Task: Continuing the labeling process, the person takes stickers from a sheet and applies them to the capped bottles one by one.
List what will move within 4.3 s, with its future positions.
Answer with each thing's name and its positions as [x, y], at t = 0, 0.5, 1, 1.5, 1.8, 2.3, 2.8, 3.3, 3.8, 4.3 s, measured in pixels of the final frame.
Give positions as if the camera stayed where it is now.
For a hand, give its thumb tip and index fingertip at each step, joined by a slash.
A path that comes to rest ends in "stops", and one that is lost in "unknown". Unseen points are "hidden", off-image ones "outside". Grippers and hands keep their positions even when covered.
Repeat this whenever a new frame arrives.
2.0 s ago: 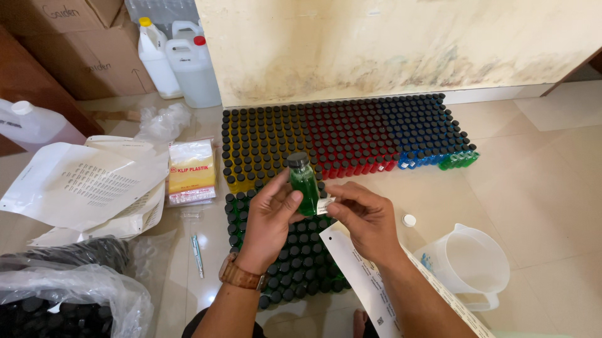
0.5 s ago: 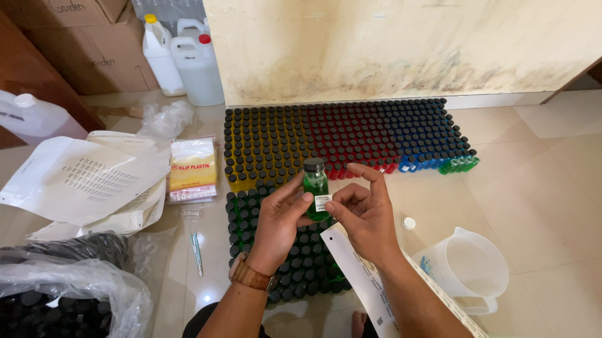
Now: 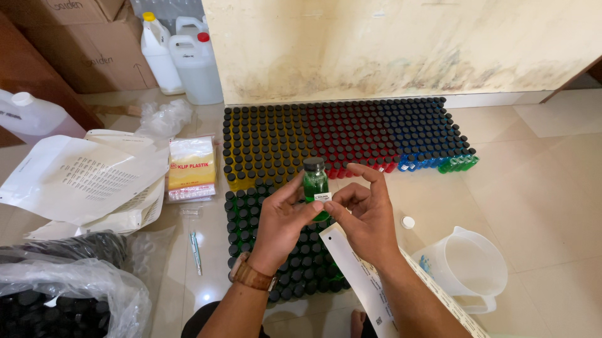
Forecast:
small green bottle with black cap: [316, 189] [319, 189] [322, 191] [320, 193] [314, 202] [284, 225] [253, 273] hidden hidden hidden
small white label sticker: [323, 200] [325, 201] [325, 205] [323, 207] [320, 216] [290, 235] hidden hidden hidden hidden
left hand: [321, 202]/[308, 167] [320, 200]/[309, 168] [321, 199]/[318, 168] [317, 199]/[317, 169] [316, 213]/[311, 181] [288, 239]/[291, 211] [245, 288]/[254, 271] [242, 295]/[250, 281] [236, 294]/[244, 292] [257, 292]/[251, 281]
right hand: [326, 205]/[351, 165] [324, 206]/[346, 170] [322, 210]/[335, 180] [324, 205]/[333, 179] [319, 221]/[325, 187] [339, 209]/[339, 190] [360, 214]/[357, 194] [361, 218]/[358, 197] [354, 221]/[353, 201] [346, 216]/[345, 200]

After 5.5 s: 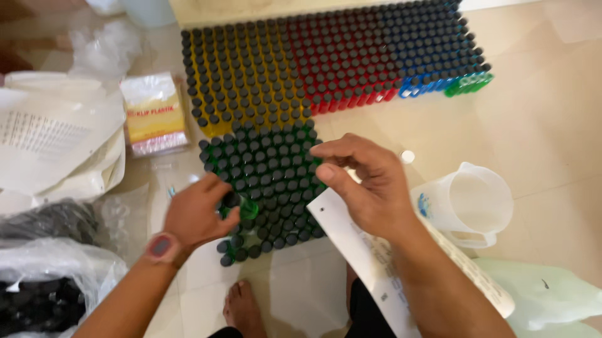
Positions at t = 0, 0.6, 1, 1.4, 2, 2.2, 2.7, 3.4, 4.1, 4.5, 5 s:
small green bottle with black cap: [239, 205] [279, 217] [296, 219] [324, 245] [299, 226] [301, 227] [310, 240] [317, 215] [307, 212] [303, 204] [309, 205]
white sheet of printed stickers: [384, 263] [385, 275] [394, 280] [409, 282] [406, 280] [403, 283] [403, 283] [393, 264] [401, 257] [387, 244] [379, 252]
left hand: [237, 209]/[228, 194] [317, 181]/[314, 192] [341, 221]/[333, 210] [353, 251]/[344, 247] [333, 224]/[330, 193] [334, 224]/[333, 192] [352, 251]/[355, 195] [337, 183]/[338, 169] [323, 174]/[323, 155] [324, 172]/[324, 153] [327, 175]/[328, 156]
right hand: [320, 169]/[314, 152] [387, 139]/[329, 127] [362, 183]/[361, 184] [393, 193]/[389, 196] [349, 227]/[356, 216] [344, 227]/[354, 213] [368, 209]/[371, 201] [344, 194]/[355, 183] [332, 194]/[344, 184] [333, 187]/[338, 185] [339, 183]/[336, 184]

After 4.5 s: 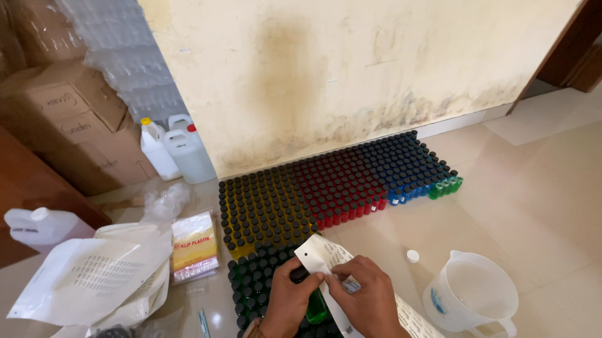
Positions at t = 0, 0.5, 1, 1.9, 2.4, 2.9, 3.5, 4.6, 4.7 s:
small green bottle with black cap: [311, 299] [316, 298] [317, 306] [323, 307] [326, 312] [287, 252] [285, 250] [296, 243] [296, 243]
white sheet of printed stickers: [362, 305] [355, 311] [356, 316] [363, 303] [353, 317] stops
small white label sticker: hidden hidden hidden [320, 217] [322, 221] [310, 245] [309, 250] stops
left hand: [323, 269]/[322, 255] [325, 270]/[325, 256] [326, 280]/[322, 268] [332, 282]/[328, 267] [343, 286]/[345, 274] [281, 252]/[264, 225] [266, 237]/[275, 212] [287, 243]/[288, 218] [287, 244]/[289, 219]
right hand: [328, 276]/[331, 274] [332, 272]/[330, 274] [331, 281]/[330, 283] [334, 218]/[328, 214] [325, 224]/[324, 214] [311, 246]/[313, 241] [311, 253]/[312, 248] stops

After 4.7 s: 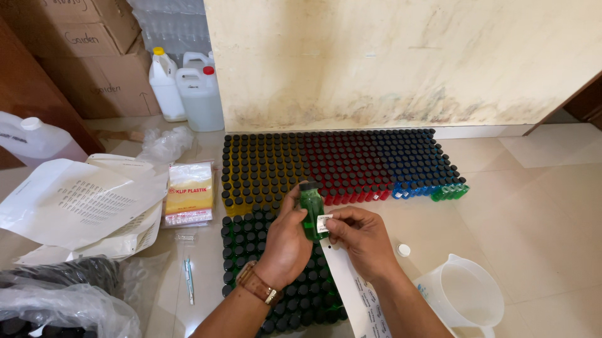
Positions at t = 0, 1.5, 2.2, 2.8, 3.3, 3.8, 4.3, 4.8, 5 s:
small green bottle with black cap: [312, 211] [317, 215] [317, 215] [318, 215] [322, 214] [323, 216] [315, 217] [277, 248] [265, 278]
left hand: [304, 210]/[309, 185] [308, 214]/[311, 189] [310, 215]/[314, 188] [309, 213]/[316, 187] [317, 214]/[316, 187] [313, 212]/[318, 187] [307, 211]/[312, 189] [286, 262]/[285, 233] [262, 297]/[270, 274]
right hand: [327, 224]/[327, 219] [322, 224]/[339, 196] [319, 226]/[332, 201] [316, 224]/[328, 204] [324, 215]/[334, 202] [330, 216]/[339, 204] [315, 236]/[331, 200] [329, 223]/[341, 196] [335, 223]/[347, 195]

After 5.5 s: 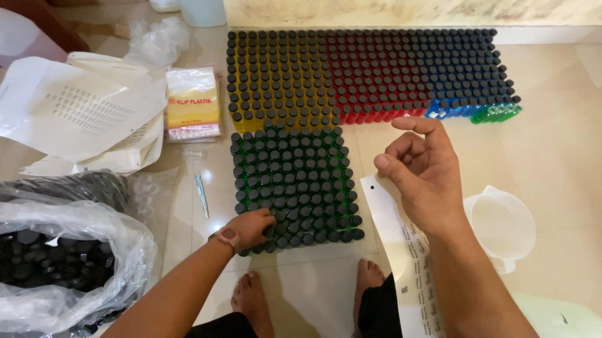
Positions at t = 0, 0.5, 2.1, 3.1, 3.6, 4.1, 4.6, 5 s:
small green bottle with black cap: hidden hidden [324, 177] [337, 224] [344, 248] [344, 230] [313, 178] [311, 174]
white sheet of printed stickers: [414, 263] [414, 263] [414, 263] [434, 288] [423, 257] [425, 235] stops
left hand: [261, 240]/[271, 227] [262, 236]/[267, 233] [318, 157]/[335, 147] unknown
right hand: [378, 158]/[398, 120] [370, 162]/[388, 125] [469, 133]/[414, 125] [446, 243]/[438, 224] [449, 262]/[441, 246] [364, 160]/[359, 167] [356, 134]/[352, 133] [348, 156]/[351, 149]

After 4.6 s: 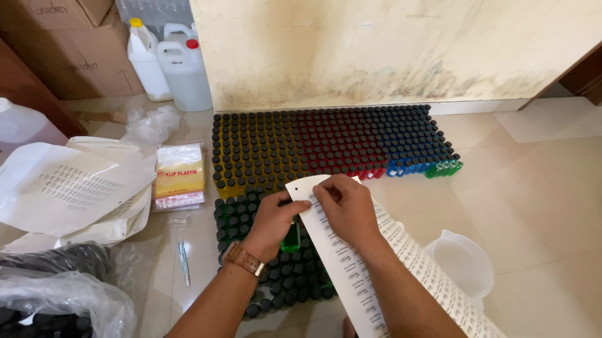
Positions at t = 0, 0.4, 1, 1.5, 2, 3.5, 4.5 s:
small green bottle with black cap: [290, 229] [288, 227] [273, 223] [274, 222] [269, 226] [272, 218] [286, 232]
white sheet of printed stickers: [376, 263] [380, 264] [375, 245] [363, 246] [359, 250] [349, 255] [369, 265]
small white label sticker: hidden hidden hidden hidden hidden [308, 190] [320, 180]
left hand: [315, 202]/[310, 196] [310, 199]/[305, 194] [290, 199]/[291, 194] [293, 198]/[296, 191] [287, 202]/[293, 206] [291, 194]/[293, 181] [303, 203]/[294, 165]
right hand: [319, 189]/[317, 190] [315, 207]/[317, 202] [301, 207]/[315, 203] [300, 206]/[313, 200] [296, 202]/[303, 197] [312, 188]/[307, 189] [325, 181]/[326, 178]

